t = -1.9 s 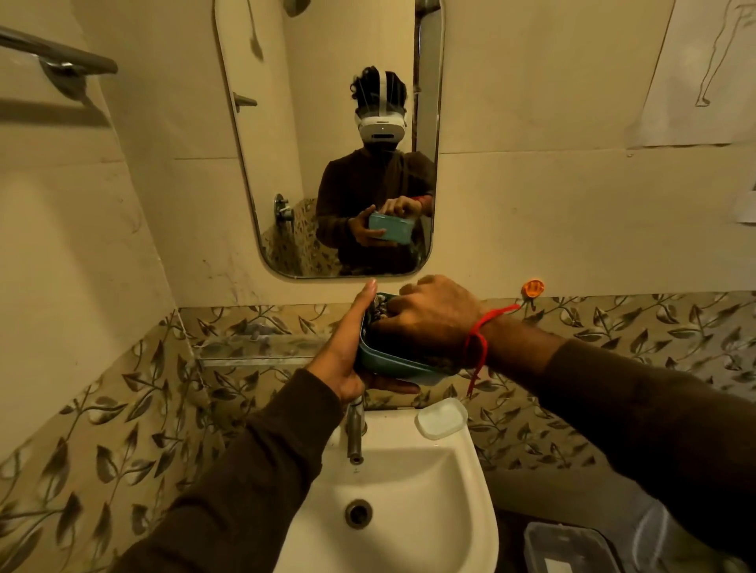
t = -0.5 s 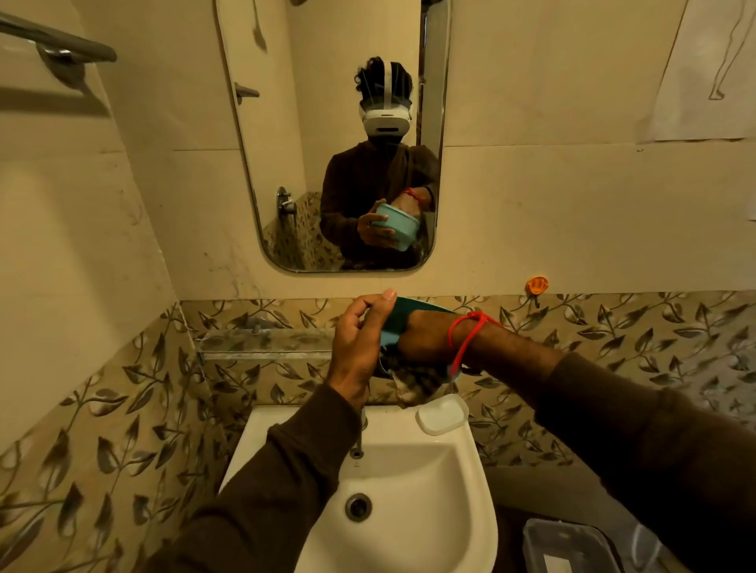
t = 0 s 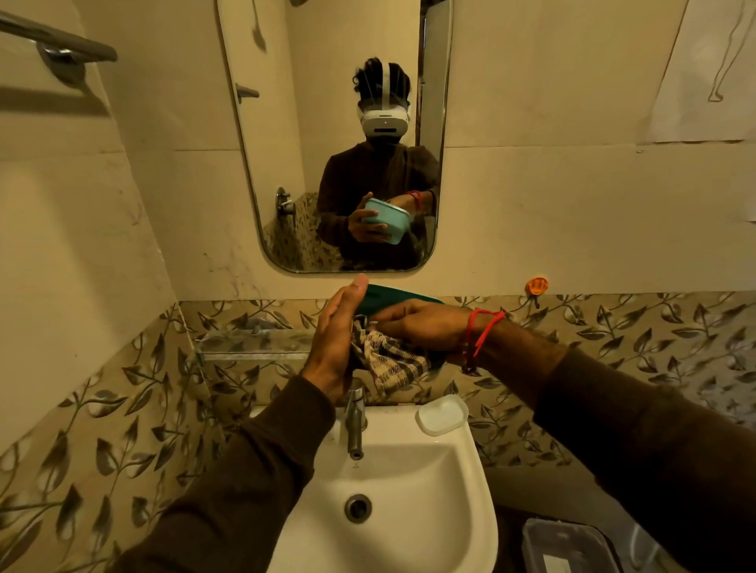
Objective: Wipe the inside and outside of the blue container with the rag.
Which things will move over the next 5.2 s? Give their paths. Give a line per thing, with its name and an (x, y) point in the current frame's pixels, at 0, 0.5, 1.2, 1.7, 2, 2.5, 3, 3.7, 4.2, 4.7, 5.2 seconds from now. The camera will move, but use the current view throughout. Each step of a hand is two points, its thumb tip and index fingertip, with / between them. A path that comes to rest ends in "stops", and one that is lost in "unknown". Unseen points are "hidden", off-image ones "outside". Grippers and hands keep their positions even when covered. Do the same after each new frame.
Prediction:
blue plastic container: (397, 317) (401, 324) (416, 341) (374, 326) (357, 319) (380, 338) (385, 343) (390, 355) (398, 359) (396, 361) (383, 363)
checkered rag: (402, 361) (386, 348) (398, 383) (426, 346) (490, 332) (451, 374) (456, 378) (455, 393) (459, 405) (463, 394) (457, 391)
left hand: (366, 279)/(381, 290) (374, 284)/(386, 299) (376, 305)/(384, 307) (341, 285)/(368, 305) (307, 286)/(350, 301) (328, 300)/(377, 316) (336, 303)/(385, 323) (346, 307)/(382, 331) (365, 304)/(381, 321) (364, 313)/(384, 317) (336, 330)/(385, 338)

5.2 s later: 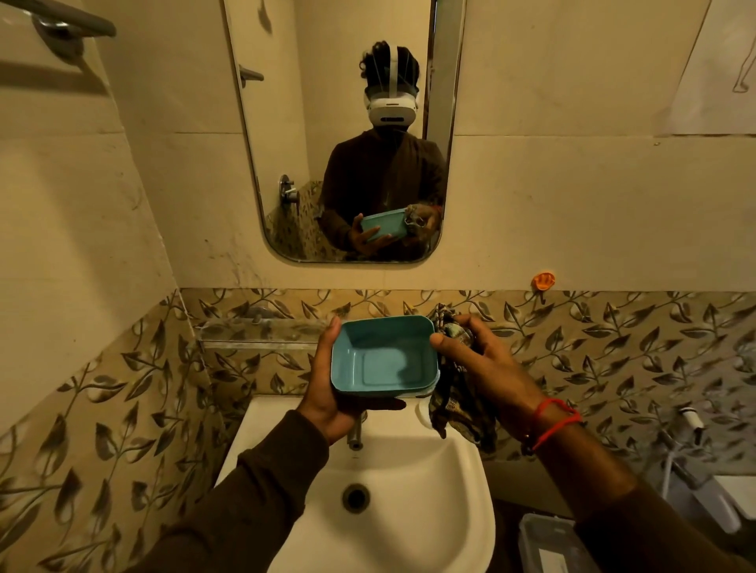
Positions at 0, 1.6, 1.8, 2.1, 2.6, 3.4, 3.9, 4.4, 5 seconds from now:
blue plastic container: (385, 357) (396, 346) (404, 338) (405, 349) (396, 360) (397, 340) (377, 340) (360, 343) (355, 329)
checkered rag: (461, 388) (408, 350) (411, 343) (409, 359) (392, 360) (427, 337) (416, 332) (488, 366) (423, 388)
left hand: (338, 322)/(388, 331) (365, 312)/(378, 322) (369, 304)/(378, 310) (373, 308)/(384, 320) (366, 308)/(389, 325) (361, 299)/(371, 311) (348, 298)/(367, 310) (315, 310)/(353, 326) (319, 291)/(353, 314)
right hand: (436, 332)/(441, 318) (420, 358)/(419, 340) (433, 342)/(423, 328) (421, 372)/(419, 352) (371, 329)/(367, 323) (420, 320)/(412, 302) (431, 301)/(417, 301) (482, 325)/(463, 323) (393, 327)/(383, 349)

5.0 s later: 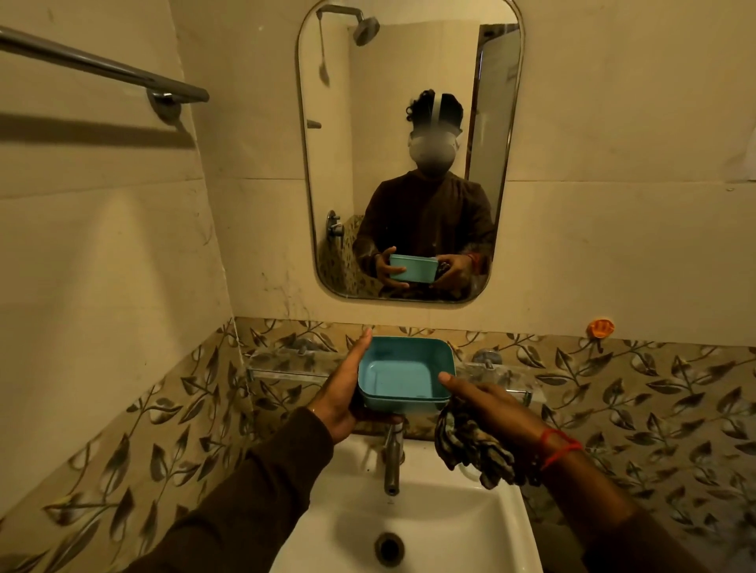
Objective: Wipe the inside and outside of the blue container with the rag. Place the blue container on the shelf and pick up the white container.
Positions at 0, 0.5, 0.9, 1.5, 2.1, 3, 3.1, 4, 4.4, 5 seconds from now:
blue plastic container: (405, 373) (414, 351) (398, 338) (381, 341) (380, 346) (383, 351) stops
checkered rag: (475, 442) (471, 417) (445, 394) (418, 379) (424, 383) (425, 391) (419, 401) (441, 429) (427, 415) (417, 415)
left hand: (370, 332)/(400, 355) (374, 311)/(378, 330) (399, 366)/(368, 308) (373, 362)/(354, 316) (372, 369)/(364, 325) (395, 386)/(401, 388) (398, 390)/(404, 383) (371, 405)/(380, 400) (428, 405)/(417, 390) (419, 407)/(415, 398)
right hand: (445, 374)/(433, 396) (452, 351)/(439, 364) (431, 332)/(420, 346) (405, 334)/(402, 344) (405, 342)/(402, 352) (429, 354)/(427, 345) (423, 361)/(423, 352) (442, 383)/(442, 393) (445, 376)/(432, 381) (442, 380)/(439, 380)

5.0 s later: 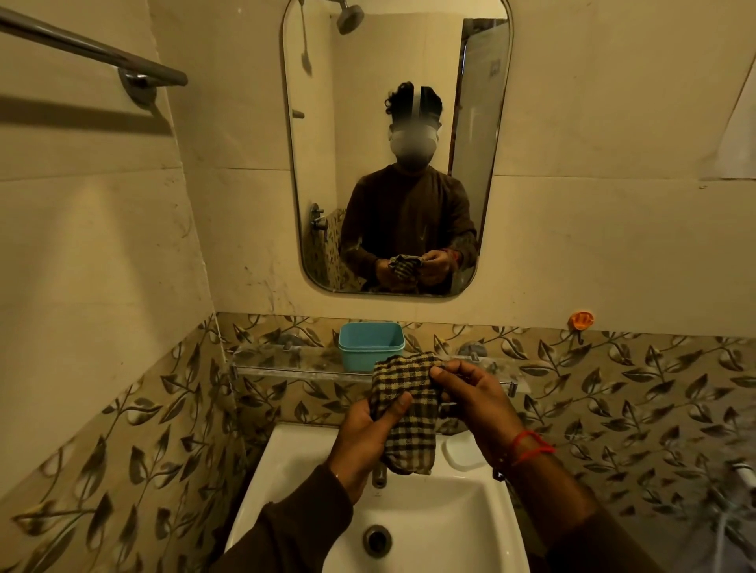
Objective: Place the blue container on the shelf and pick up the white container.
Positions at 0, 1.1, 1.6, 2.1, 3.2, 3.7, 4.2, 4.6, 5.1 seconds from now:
checkered rag: (408, 409) (421, 407) (426, 421) (418, 421) (431, 413) (489, 415) (532, 457) (523, 479) (517, 486)
left hand: (410, 400)/(405, 392) (397, 378)/(398, 369) (418, 400)/(421, 399) (398, 397)/(416, 398) (409, 378)/(415, 376) (413, 397)/(432, 404) (449, 419)/(451, 422) (449, 444)/(447, 446) (448, 446)/(442, 446)
right hand: (432, 373)/(429, 373) (440, 361)/(432, 356) (434, 362)/(434, 348) (417, 402)/(410, 396) (428, 411)/(434, 378) (495, 403)/(496, 385) (538, 444)/(537, 427) (526, 463)/(528, 450) (520, 469)/(519, 457)

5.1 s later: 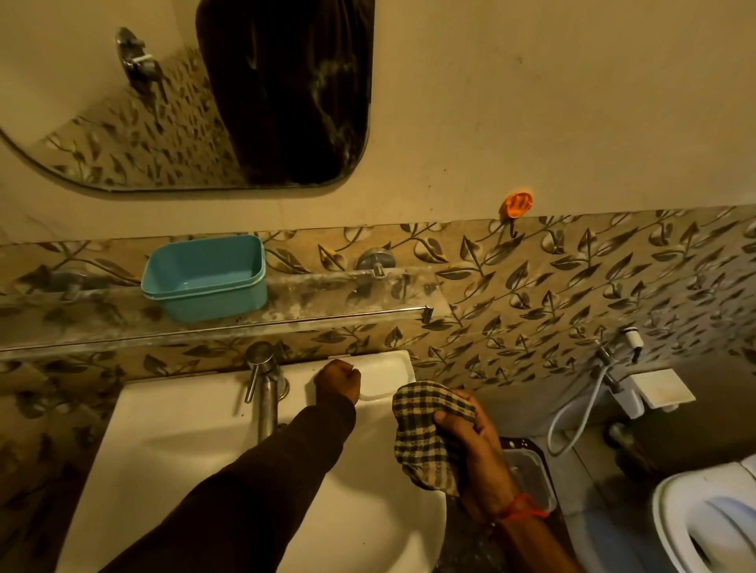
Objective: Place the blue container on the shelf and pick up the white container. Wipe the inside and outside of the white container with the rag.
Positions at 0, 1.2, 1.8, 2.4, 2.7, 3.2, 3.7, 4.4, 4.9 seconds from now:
checkered rag: (431, 435) (334, 433) (296, 396) (230, 456) (208, 472) (239, 360) (263, 404) (187, 400) (243, 304)
small white container: (380, 376) (283, 411) (254, 403) (251, 390) (247, 393) (214, 398) (243, 383) (238, 319) (197, 360)
left hand: (356, 372)/(350, 371) (252, 377)/(310, 350) (228, 367)/(292, 333) (227, 358)/(291, 325) (221, 354)/(296, 322) (210, 323)/(283, 317) (214, 329)/(276, 298) (173, 299)/(249, 261) (169, 303)/(253, 280)
right hand: (435, 417)/(434, 393) (317, 417)/(324, 388) (287, 389)/(311, 350) (240, 469)/(192, 428) (253, 488)/(198, 446) (262, 418)/(237, 348) (310, 383)/(292, 319) (158, 382)/(172, 343) (236, 316)/(230, 247)

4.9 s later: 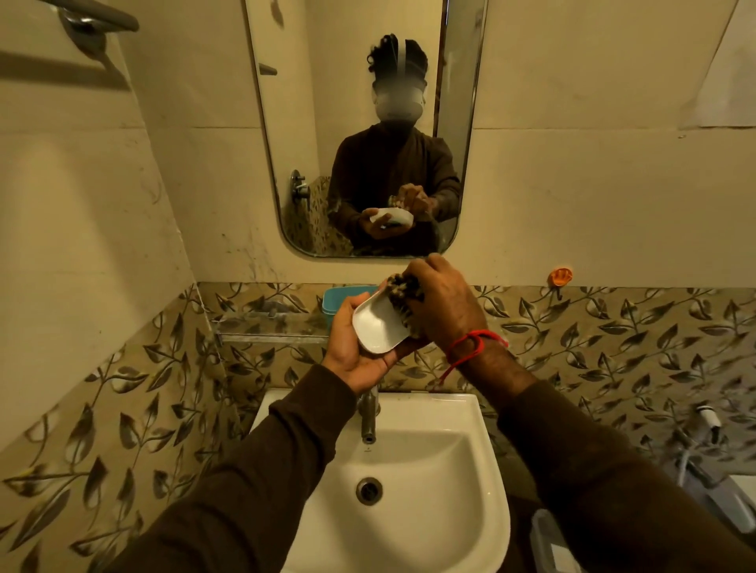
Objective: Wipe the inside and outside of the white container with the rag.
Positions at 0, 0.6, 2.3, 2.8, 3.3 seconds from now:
checkered rag: (405, 298) (412, 323) (391, 312) (413, 316) (393, 339)
small white container: (383, 321) (396, 329) (388, 325) (391, 317) (394, 311)
left hand: (371, 296)/(402, 294) (383, 304)/(412, 295) (396, 293)/(425, 296) unknown
right hand: (402, 303)/(403, 272) (436, 337)/(428, 306) (397, 322)/(386, 302) (418, 311)/(408, 293) (406, 333)/(393, 326)

